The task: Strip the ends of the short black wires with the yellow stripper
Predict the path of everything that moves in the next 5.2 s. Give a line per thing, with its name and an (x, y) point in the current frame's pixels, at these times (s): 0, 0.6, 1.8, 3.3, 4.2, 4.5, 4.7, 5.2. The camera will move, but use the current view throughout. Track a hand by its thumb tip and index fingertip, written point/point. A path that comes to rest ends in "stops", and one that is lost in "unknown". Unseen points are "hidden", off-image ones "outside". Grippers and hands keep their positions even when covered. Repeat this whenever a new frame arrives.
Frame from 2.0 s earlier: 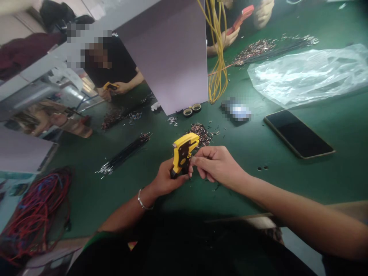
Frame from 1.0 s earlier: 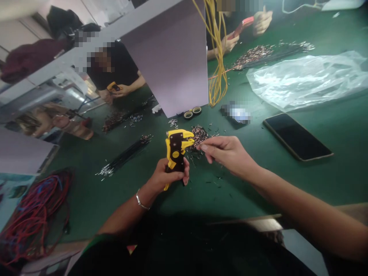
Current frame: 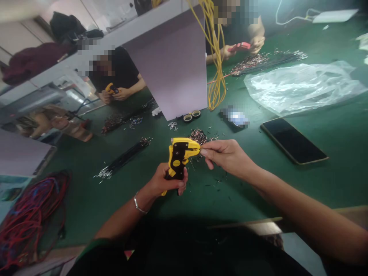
yellow and black wire stripper: (178, 160) (175, 159) (179, 152) (182, 162) (169, 148) (166, 145) (162, 143) (168, 147)
short black wire: (200, 150) (201, 149) (204, 144) (204, 148) (204, 147) (205, 148) (200, 154) (195, 166)
left hand: (187, 185)/(186, 178) (186, 179)/(182, 178) (174, 194)/(193, 161) (188, 190)/(190, 180) (179, 176)/(183, 164) (174, 172)/(180, 157) (171, 171)/(179, 152) (175, 177)/(183, 161)
right hand: (202, 151)/(202, 161) (200, 149)/(200, 154) (204, 146)/(204, 149) (205, 150)/(205, 154) (206, 148)/(206, 152) (206, 149)/(205, 153) (202, 155)/(201, 159) (196, 166)/(196, 172)

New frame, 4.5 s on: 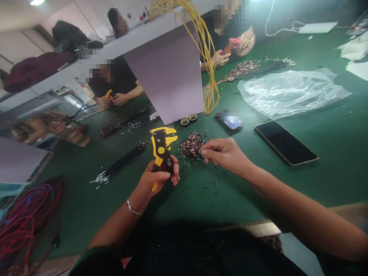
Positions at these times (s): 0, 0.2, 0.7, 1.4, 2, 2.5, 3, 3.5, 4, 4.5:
yellow and black wire stripper: (162, 150) (157, 147) (164, 151) (158, 145) (169, 152) (173, 153) (167, 149) (171, 153) (174, 157) (178, 159)
short black wire: (200, 151) (195, 157) (190, 169) (196, 159) (188, 170) (189, 173) (200, 157) (201, 150) (200, 152) (193, 162)
left hand: (169, 175)/(176, 161) (166, 175)/(174, 156) (171, 181)/(178, 164) (170, 168)/(170, 155) (181, 175)/(180, 165) (181, 177)/(180, 167) (174, 169)/(173, 161) (175, 180)/(181, 165) (179, 185)/(185, 168) (183, 190)/(188, 171)
right hand: (200, 152)/(200, 156) (197, 158)/(196, 162) (192, 169)/(192, 175) (197, 159)/(195, 166) (192, 169)/(187, 175) (192, 172)/(189, 179) (200, 157)/(200, 164) (202, 150)/(202, 154) (203, 152)/(197, 157) (197, 164)/(191, 167)

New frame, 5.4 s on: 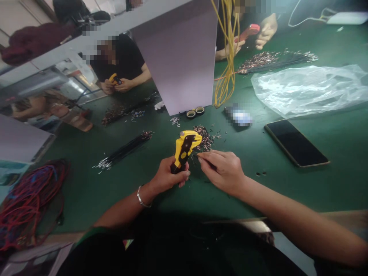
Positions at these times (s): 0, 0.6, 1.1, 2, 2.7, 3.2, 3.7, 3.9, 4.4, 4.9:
short black wire: (198, 156) (197, 152) (203, 144) (197, 157) (198, 154) (208, 142) (206, 144) (206, 144) (207, 143) (211, 141)
left hand: (193, 173)/(187, 170) (190, 175)/(192, 161) (180, 178)/(192, 161) (194, 181)/(194, 169) (191, 171)/(188, 166) (182, 185)/(195, 168) (185, 187)/(195, 171) (188, 185)/(192, 174) (190, 181)/(189, 175) (187, 176)/(190, 165)
right hand: (203, 158)/(195, 160) (204, 153)/(198, 155) (206, 146)/(200, 147) (201, 160)/(198, 167) (202, 156)/(196, 160) (214, 143)/(209, 145) (210, 146)/(205, 149) (210, 146)/(205, 149) (209, 143)/(208, 147) (209, 142)/(208, 144)

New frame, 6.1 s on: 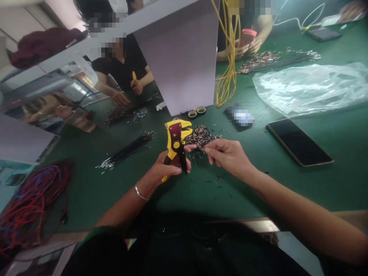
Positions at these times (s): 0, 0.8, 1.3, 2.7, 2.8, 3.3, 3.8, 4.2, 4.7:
yellow and black wire stripper: (177, 143) (190, 154) (193, 156) (181, 149) (181, 148) (181, 147) (176, 145) (184, 151) (181, 150)
short black wire: (203, 149) (200, 154) (200, 157) (199, 153) (200, 153) (205, 149) (206, 147) (203, 152) (199, 158)
left hand: (181, 173)/(189, 153) (195, 180)/(199, 169) (198, 178)/(197, 170) (192, 173)/(194, 158) (191, 173)/(193, 158) (189, 174)/(193, 155) (185, 171)/(191, 152) (191, 176)/(194, 158) (192, 169)/(186, 166)
right hand: (205, 149)/(207, 158) (202, 155)/(207, 164) (200, 157)/(206, 166) (201, 154)/(203, 158) (202, 154)/(203, 158) (205, 149)/(207, 153) (208, 149)/(208, 151) (206, 154)/(206, 159) (200, 159)/(202, 164)

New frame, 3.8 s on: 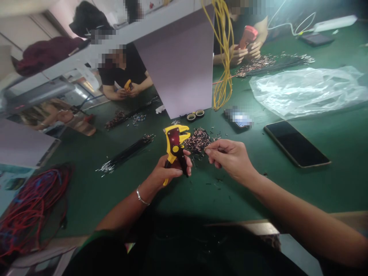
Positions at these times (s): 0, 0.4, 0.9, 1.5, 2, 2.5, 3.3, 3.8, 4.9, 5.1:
yellow and black wire stripper: (175, 148) (183, 153) (180, 153) (178, 151) (183, 158) (182, 157) (180, 152) (165, 141) stops
short black wire: (205, 150) (202, 154) (198, 160) (203, 149) (206, 147) (206, 147) (207, 146) (202, 153) (200, 158) (199, 160)
left hand: (184, 174)/(190, 155) (190, 178)/(193, 160) (191, 171)/(185, 169) (187, 176)/(193, 161) (186, 187)/(195, 171) (189, 185)/(190, 177) (188, 178)/(191, 167) (176, 166)/(182, 152) (175, 167)/(183, 150) (178, 169)/(183, 152)
right hand: (206, 151)/(207, 153) (205, 156)/(205, 161) (199, 162)/(201, 166) (206, 152)/(206, 154) (207, 149)/(207, 150) (208, 149)/(208, 150) (206, 148)/(207, 149) (202, 155)/(204, 157) (201, 158)/(203, 162) (200, 161)/(202, 165)

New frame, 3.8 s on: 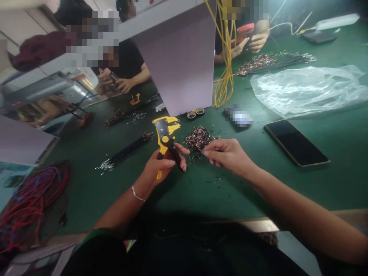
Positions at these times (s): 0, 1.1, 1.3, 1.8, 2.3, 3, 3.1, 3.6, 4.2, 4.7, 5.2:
yellow and black wire stripper: (165, 140) (165, 140) (165, 140) (173, 142) (182, 151) (185, 153) (184, 153) (183, 154) (178, 149) (183, 153) (182, 155)
short black wire: (202, 152) (200, 156) (198, 158) (205, 149) (205, 152) (200, 157) (199, 158) (197, 158) (198, 151) (203, 143) (204, 144)
left hand: (175, 165)/(182, 150) (175, 166)/(183, 149) (178, 167)/(183, 151) (178, 170)/(184, 151) (188, 178)/(194, 157) (192, 178)/(195, 163) (193, 177)/(194, 164) (194, 174)/(189, 168) (190, 170)/(189, 159) (183, 181)/(194, 167) (186, 182)/(191, 173)
right hand: (202, 154)/(203, 156) (201, 157)/(203, 160) (199, 159)/(201, 164) (207, 148)/(209, 153) (208, 150)/(208, 158) (206, 157)/(204, 167) (205, 157)/(203, 167) (203, 158)/(202, 167) (203, 152)/(200, 157) (206, 145)/(202, 147) (206, 146)/(202, 149)

